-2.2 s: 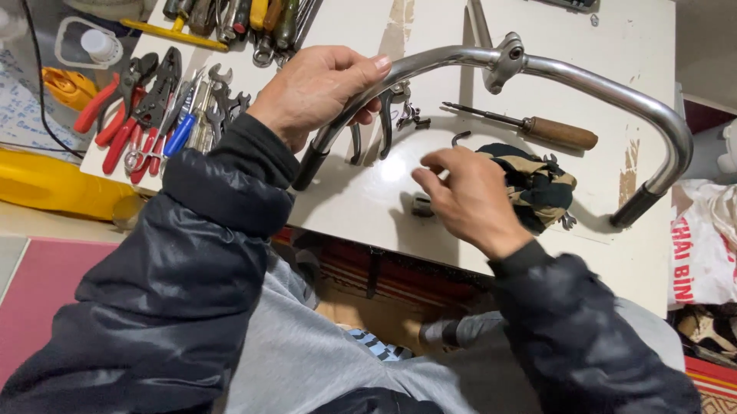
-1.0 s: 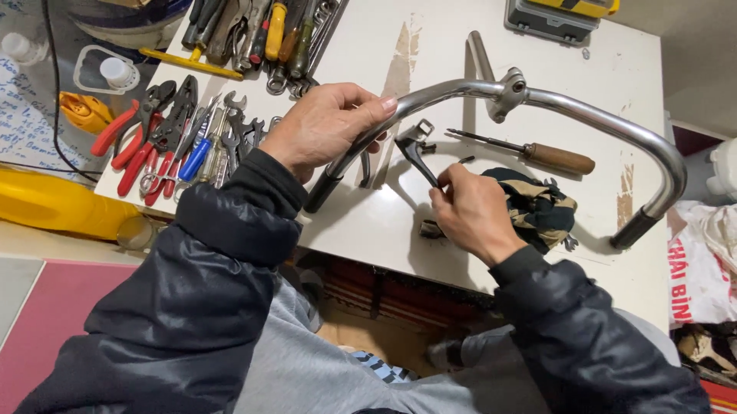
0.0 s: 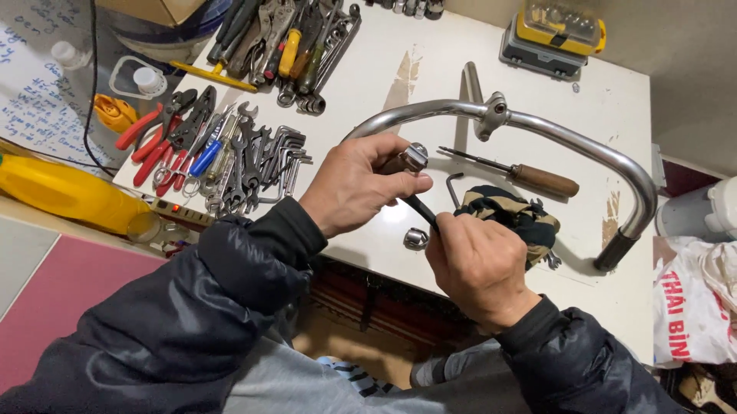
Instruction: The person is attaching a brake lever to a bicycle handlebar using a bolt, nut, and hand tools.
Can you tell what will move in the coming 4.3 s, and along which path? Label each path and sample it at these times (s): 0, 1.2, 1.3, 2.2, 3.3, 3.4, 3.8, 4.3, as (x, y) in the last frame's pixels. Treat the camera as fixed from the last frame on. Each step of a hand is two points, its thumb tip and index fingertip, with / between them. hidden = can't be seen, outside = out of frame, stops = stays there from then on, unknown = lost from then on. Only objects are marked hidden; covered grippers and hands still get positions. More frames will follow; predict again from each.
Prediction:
black brake lever with metal mount: (411, 184) (360, 177) (337, 156) (313, 130) (330, 134) stops
left hand: (427, 183)/(422, 165) (366, 132)/(380, 118) (338, 99)/(358, 94) (338, 120)/(330, 90) (346, 156)/(348, 117) (346, 157)/(350, 118) (344, 163)/(351, 114) (339, 161)/(350, 113)
right hand: (435, 223)/(440, 225) (372, 240)/(381, 226) (381, 239)/(387, 225) (422, 205)/(428, 204) (415, 170)/(414, 155) (420, 170)/(418, 154) (412, 166)/(413, 156) (411, 165)/(414, 159)

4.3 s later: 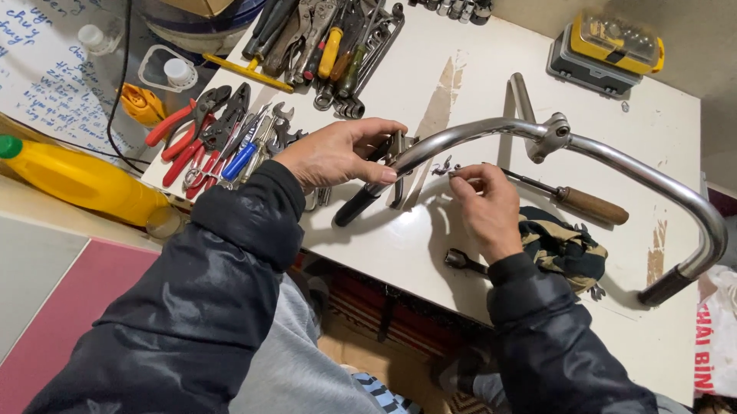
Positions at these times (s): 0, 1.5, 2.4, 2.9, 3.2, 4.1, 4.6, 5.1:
black brake lever with metal mount: (389, 149) (384, 151) (378, 149) (375, 148) (375, 149) (374, 148) (381, 151) (389, 152)
metal clamp band: (455, 175) (425, 204) (396, 187) (386, 181) (384, 179) (386, 175) (387, 175) (393, 172)
right hand: (456, 183)/(458, 177) (440, 207)/(440, 192) (412, 192)/(424, 183) (402, 188)/(415, 187) (399, 184)/(412, 184) (402, 183)/(412, 180) (399, 181)/(404, 166) (406, 183)/(408, 171)

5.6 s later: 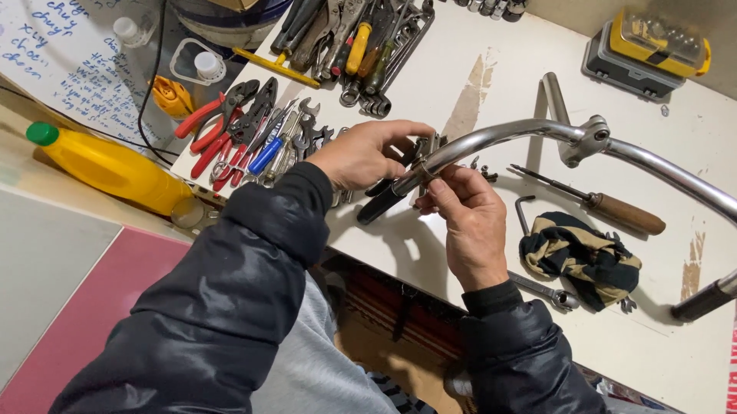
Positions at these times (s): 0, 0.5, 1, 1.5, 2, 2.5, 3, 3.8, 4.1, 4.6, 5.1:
black brake lever with metal mount: (418, 151) (421, 150) (425, 157) (428, 158) (432, 151) stops
small metal nut: hidden hidden hidden (511, 176) (491, 175) (489, 174) (476, 201) (474, 222) (479, 226) (480, 233) (480, 240)
left hand: (402, 171)/(433, 130) (426, 127)/(424, 125) (442, 186)/(458, 140) (442, 195)/(456, 144) (439, 190)/(452, 144) (430, 161)/(431, 134) (437, 155)/(415, 150) (439, 155)/(419, 157) stops
right hand: (434, 181)/(435, 171) (434, 181)/(438, 172) (437, 179)/(442, 166) (461, 183)/(463, 168) (493, 177)/(498, 171) (485, 175)/(490, 175) (482, 203)/(472, 200) (479, 223)/(470, 221) (483, 228)/(479, 222) (478, 240)/(491, 215) (472, 245)/(480, 232)

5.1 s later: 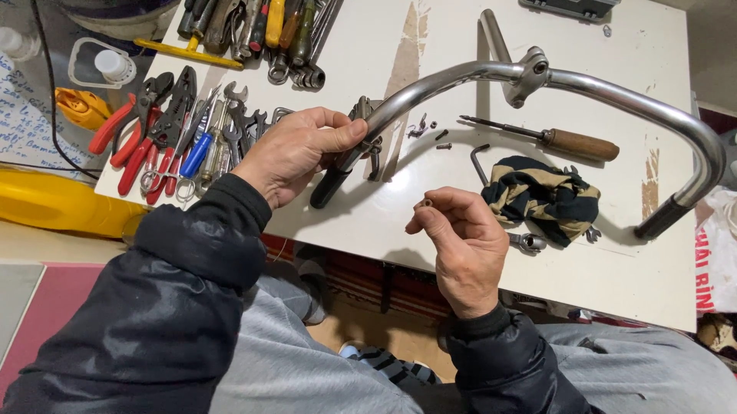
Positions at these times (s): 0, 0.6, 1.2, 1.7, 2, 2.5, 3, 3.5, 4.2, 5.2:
black and tan striped rag: (542, 199) (542, 199) (542, 199) (542, 199) (542, 199) (542, 195) (544, 195) (536, 195) (535, 193) (527, 192)
right hand: (422, 210)/(428, 195) (426, 209)/(427, 195) (440, 203)/(428, 189) (432, 212)/(428, 192) (482, 198)/(484, 181) (498, 198)/(493, 188) (494, 198)/(496, 191) (512, 190)/(512, 181) (502, 170)/(503, 164) (530, 146)/(530, 142)

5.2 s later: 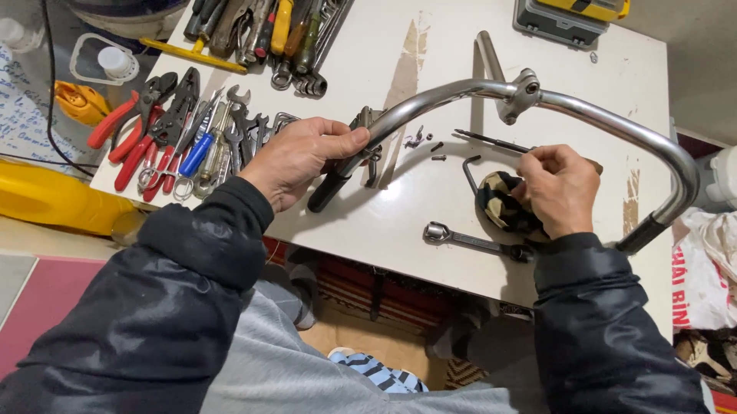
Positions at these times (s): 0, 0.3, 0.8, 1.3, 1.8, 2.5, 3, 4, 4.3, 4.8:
small metal nut: hidden (459, 180) (443, 200) (443, 206) (430, 213) (428, 199) (390, 144) (374, 157) stops
black and tan striped rag: (518, 206) (535, 216) stops
right hand: (522, 163)/(522, 159) (465, 178)/(456, 180) (450, 205)/(438, 197) (448, 214)/(443, 197) (433, 218)/(436, 202) (429, 200)/(429, 188) (394, 146)/(393, 147) (373, 161)/(376, 150) stops

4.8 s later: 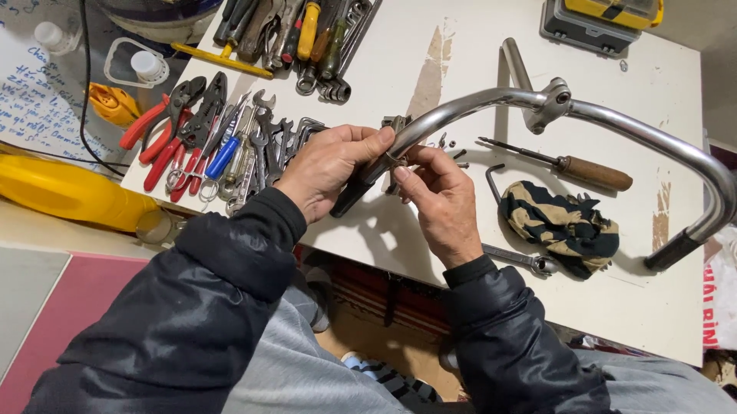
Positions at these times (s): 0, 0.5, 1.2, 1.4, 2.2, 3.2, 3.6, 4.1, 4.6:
chrome bicycle handlebar with stem: (546, 103) (545, 104) (546, 104) (547, 104) (561, 104) (577, 105) stops
black brake lever with metal mount: (393, 125) (392, 126) (392, 127) (393, 126) (400, 138) (411, 145) (407, 155) (414, 150) (399, 171)
metal clamp band: (393, 160) (391, 159) (392, 160) (393, 162) (408, 174) (417, 177) stops
small metal nut: (401, 163) (399, 163) (399, 162) (400, 163) (414, 176) hidden hidden hidden hidden
left hand: (396, 129)/(384, 143) (393, 129)/(382, 140) (396, 130)/(382, 143) (393, 132)/(381, 147) (408, 153)/(406, 123) (442, 175)/(426, 137) (439, 203)/(447, 150) (444, 186)/(438, 156) (452, 139)/(439, 157)
right hand: (398, 168)/(402, 155) (396, 170)/(400, 156) (401, 170)/(405, 153) (403, 171)/(408, 154) (415, 179)/(415, 163) (430, 188)/(428, 170) (428, 185)/(424, 171) (428, 187)/(425, 176) (432, 189)/(430, 175)

